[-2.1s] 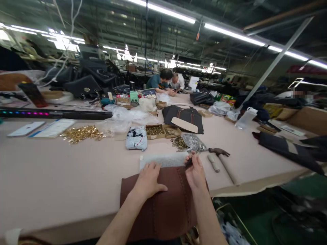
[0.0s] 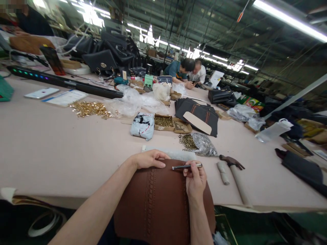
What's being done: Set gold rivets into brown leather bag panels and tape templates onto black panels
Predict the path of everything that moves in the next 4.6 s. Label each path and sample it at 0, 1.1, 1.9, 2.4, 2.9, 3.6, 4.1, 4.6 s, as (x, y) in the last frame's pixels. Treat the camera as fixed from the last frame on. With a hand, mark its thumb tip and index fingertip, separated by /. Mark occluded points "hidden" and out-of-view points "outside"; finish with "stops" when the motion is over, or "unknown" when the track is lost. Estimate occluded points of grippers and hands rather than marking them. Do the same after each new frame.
metal punch tool: (186, 167) (178, 170) (175, 166) (175, 166) (176, 164) (174, 164) (173, 166) (170, 165)
claw hammer: (237, 176) (237, 176) (237, 176) (238, 173) (240, 176) (308, 128) (250, 172) (241, 177)
left hand: (168, 169)/(173, 166) (167, 168)/(171, 166) (168, 172)/(174, 171) (173, 171)/(172, 174) (172, 170)/(170, 174) (172, 170)/(170, 173) (171, 172)/(171, 172) (172, 176)/(171, 168)
right hand: (193, 163)/(190, 166) (176, 169)/(175, 171) (170, 166)/(167, 168) (233, 170)/(240, 172) (225, 171)/(221, 168) (225, 156)/(231, 122) (233, 167)/(235, 158) (203, 162)/(202, 152)

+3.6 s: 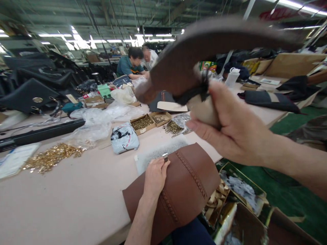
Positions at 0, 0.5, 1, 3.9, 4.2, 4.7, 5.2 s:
metal punch tool: (165, 157) (164, 160) (165, 160) (208, 138) stops
claw hammer: (204, 92) (221, 127) (220, 134) stops
small gold rivet fitting: hidden hidden hidden (101, 124) (153, 147) (159, 160) (160, 160)
right hand: (188, 133)/(178, 102) (211, 129)/(211, 121) (189, 139)/(185, 131) (98, 121)/(103, 121) (153, 144)/(154, 142) (162, 159)/(161, 156) (161, 163)/(161, 163)

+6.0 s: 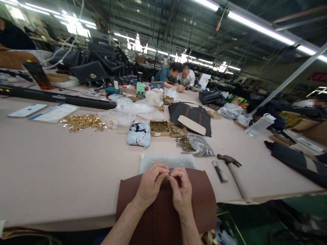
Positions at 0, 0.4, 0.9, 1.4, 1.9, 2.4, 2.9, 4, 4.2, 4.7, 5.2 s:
brown leather panel with black backing: (167, 208) (167, 208) (167, 208) (167, 208) (167, 208) (167, 208) (167, 208) (167, 208) (167, 208) (167, 222) (166, 222)
small gold rivet fitting: (168, 176) (169, 175) (169, 174) (169, 170) (172, 179) (172, 180) (175, 180) (170, 182) (169, 185) stops
left hand: (165, 173)/(168, 174) (166, 174)/(170, 174) (165, 174)/(170, 174) (166, 173)/(169, 168) (169, 192)/(162, 172) (171, 187)/(167, 174) (175, 183)/(175, 184) (170, 196)/(161, 176) (170, 195)/(161, 179) (170, 192)/(161, 180) (171, 192)/(162, 179)
right hand: (172, 177)/(171, 178) (175, 176)/(178, 173) (170, 176)/(169, 172) (173, 175)/(173, 169) (177, 181)/(175, 179) (176, 181)/(174, 180) (176, 181)/(175, 178) (176, 182)/(172, 185) (175, 184)/(171, 188) (174, 183)/(171, 182) (173, 184)/(173, 184)

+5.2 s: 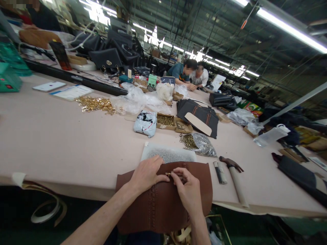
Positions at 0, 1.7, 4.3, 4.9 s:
brown leather panel with black backing: (165, 199) (147, 189) (114, 157) (110, 157)
left hand: (169, 180)/(163, 167) (154, 157)/(150, 154) (100, 172)/(105, 171) (93, 181)/(100, 178)
right hand: (173, 173)/(172, 173) (163, 167)/(167, 155) (144, 116)/(142, 120) (108, 168)/(108, 172)

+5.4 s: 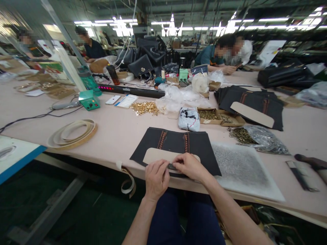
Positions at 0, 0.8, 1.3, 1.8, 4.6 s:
claw hammer: (314, 165) (314, 165) (314, 165) (314, 165) outside
left hand: (166, 170)/(169, 162) (168, 168)/(171, 163) (168, 168)/(171, 163) (168, 167)/(171, 164) (173, 170)/(174, 157)
right hand: (175, 164)/(173, 168) (178, 165)/(174, 167) (175, 166)/(173, 168) (173, 166)/(173, 167) outside/(319, 170)

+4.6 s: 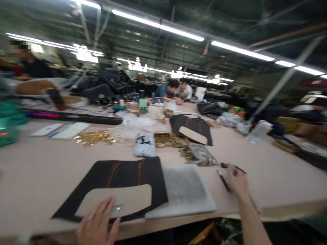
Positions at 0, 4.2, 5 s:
brown leather panel with black backing: (117, 190) (114, 206) (114, 206)
left hand: (118, 215)/(118, 198) outside unknown
right hand: (228, 170)/(226, 174) (117, 232)/(118, 215) outside

